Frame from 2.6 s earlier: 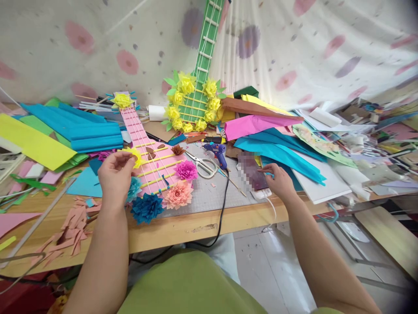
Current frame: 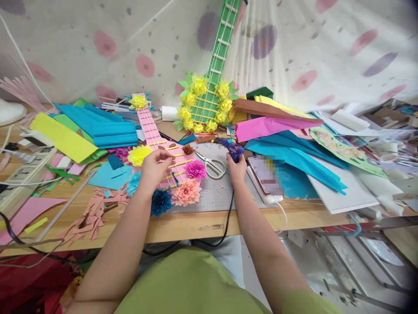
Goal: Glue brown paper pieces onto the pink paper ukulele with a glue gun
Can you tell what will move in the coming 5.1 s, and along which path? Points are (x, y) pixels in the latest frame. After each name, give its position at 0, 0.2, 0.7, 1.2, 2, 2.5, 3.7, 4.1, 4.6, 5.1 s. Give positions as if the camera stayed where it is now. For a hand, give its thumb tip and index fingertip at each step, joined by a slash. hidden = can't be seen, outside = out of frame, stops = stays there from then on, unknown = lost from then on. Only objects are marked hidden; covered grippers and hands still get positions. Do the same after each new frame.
blue hot glue gun: (233, 150) (237, 140) (207, 136) (192, 143) (202, 151) (200, 151) (226, 152) (228, 151) (230, 150) (231, 153)
small brown paper petal: (172, 158) (174, 157) (179, 158) (177, 158) (171, 156) (170, 156) (170, 156) (172, 150) (174, 145) (175, 149)
left hand: (175, 159)/(171, 157) (176, 157)/(171, 156) (183, 157)/(180, 156) (183, 157)/(178, 157) (172, 156)/(161, 152) (172, 155)/(161, 152) (173, 153)/(162, 154) (177, 150)/(163, 149) (178, 147)/(168, 143) (177, 153)/(169, 145)
right hand: (228, 154)/(231, 152) (226, 147)/(229, 146) (191, 149)/(197, 144) (180, 157)/(188, 148) (195, 159)/(201, 165) (193, 160)/(198, 164) (219, 154)/(224, 155) (222, 155)/(227, 154) (226, 154)/(239, 147) (227, 155)/(240, 147)

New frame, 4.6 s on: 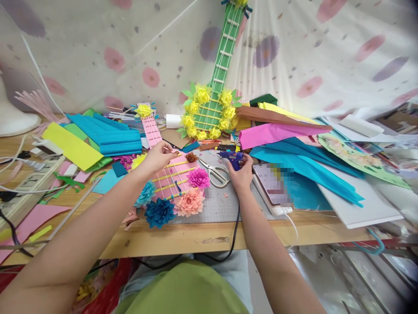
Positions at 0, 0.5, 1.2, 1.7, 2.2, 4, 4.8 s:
small brown paper petal: (177, 154) (178, 157) (190, 151) (185, 144) (194, 155) stops
left hand: (181, 155)/(172, 151) (180, 161)/(173, 153) (188, 151)/(186, 149) (186, 146)/(184, 143) (195, 159)/(196, 148) (191, 157)/(191, 148) (196, 164)/(196, 150)
right hand: (230, 162)/(244, 154) (231, 162)/(245, 154) (191, 152)/(195, 150) (202, 150)/(206, 151) (198, 168)/(202, 161) (195, 163)/(197, 160) (197, 163)/(198, 161)

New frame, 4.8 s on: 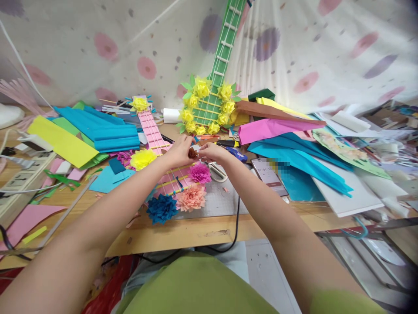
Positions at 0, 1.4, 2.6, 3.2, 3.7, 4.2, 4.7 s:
left hand: (197, 160)/(196, 145) (165, 143)/(161, 146) unknown
right hand: (198, 159)/(199, 156) (235, 159)/(238, 165) (235, 165)/(240, 162) (235, 161)/(241, 158) (180, 153)/(180, 142) (186, 150)/(184, 140) (177, 148)/(181, 141)

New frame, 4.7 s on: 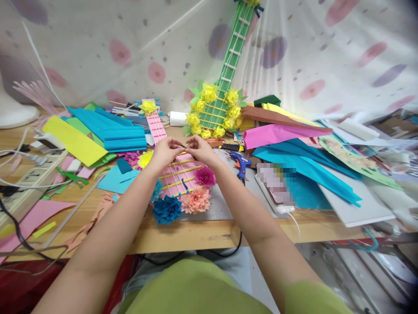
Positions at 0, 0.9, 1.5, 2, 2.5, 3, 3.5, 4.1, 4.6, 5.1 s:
blue hot glue gun: (242, 162) (242, 162) (242, 162) (242, 162) (240, 160) (240, 148) (235, 145) (216, 157) (213, 157) (213, 157)
small brown paper petal: (184, 147) (177, 148) (170, 139) (173, 147) (180, 148) (181, 150) (183, 154) (187, 160) stops
left hand: (186, 150)/(181, 146) (178, 150)/(172, 145) (170, 141)/(167, 137) (172, 148)/(171, 146) (183, 150)/(174, 142) (186, 152)/(176, 143) (184, 158)/(178, 149) (186, 162)/(180, 152) (190, 163)/(180, 152) (190, 164)/(180, 153)
right hand: (183, 150)/(187, 144) (181, 149)/(185, 145) (179, 150)/(182, 147) (205, 148)/(205, 147) (238, 168)/(247, 162) (238, 160)/(245, 157) (227, 158)/(230, 154) (212, 166)/(216, 166) stops

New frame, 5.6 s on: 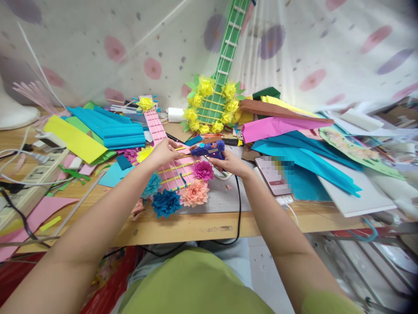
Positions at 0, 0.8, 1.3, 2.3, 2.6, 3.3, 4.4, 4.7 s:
blue hot glue gun: (210, 150) (238, 145) (234, 152) (235, 149) (240, 153) (239, 150) stops
small brown paper petal: (183, 154) (182, 151) (185, 150) (196, 146) (211, 148) (224, 164) (196, 149) hidden
left hand: (186, 159)/(179, 149) (186, 156)/(179, 150) (186, 155)/(180, 152) (199, 147)/(189, 143) (208, 149)/(204, 147) (227, 164)/(217, 160) (193, 156)/(196, 153) (194, 155)/(196, 149)
right hand: (207, 160)/(211, 160) (229, 150)/(233, 151) (228, 157)/(233, 156) (235, 151)/(246, 147) (241, 155)/(242, 155) (228, 161)/(227, 160) (213, 150)/(213, 142) (213, 151)/(212, 143)

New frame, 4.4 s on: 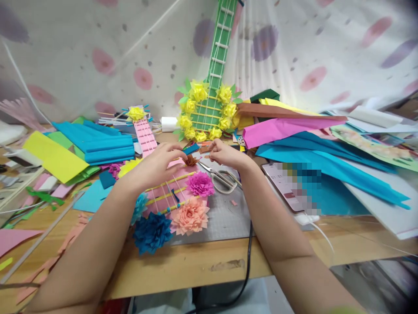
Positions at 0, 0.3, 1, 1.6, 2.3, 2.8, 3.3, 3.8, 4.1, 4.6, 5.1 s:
left hand: (185, 167)/(189, 163) (186, 166)/(188, 158) (193, 164)/(195, 164) (193, 162)/(193, 162) (192, 162)/(193, 163) (192, 162)/(193, 163) (193, 162)/(193, 163) (192, 162)/(193, 163) (192, 160)/(193, 162) (178, 154)/(178, 152) (196, 163)/(196, 149)
right hand: (210, 159)/(209, 150) (211, 160)/(209, 151) (205, 163)/(205, 152) (197, 164)/(200, 159) (200, 165)/(200, 155) (200, 163)/(199, 156) (197, 162)/(198, 157) (202, 162)/(201, 153) (201, 164)/(199, 153) (211, 148)/(213, 138) (240, 134)/(246, 131)

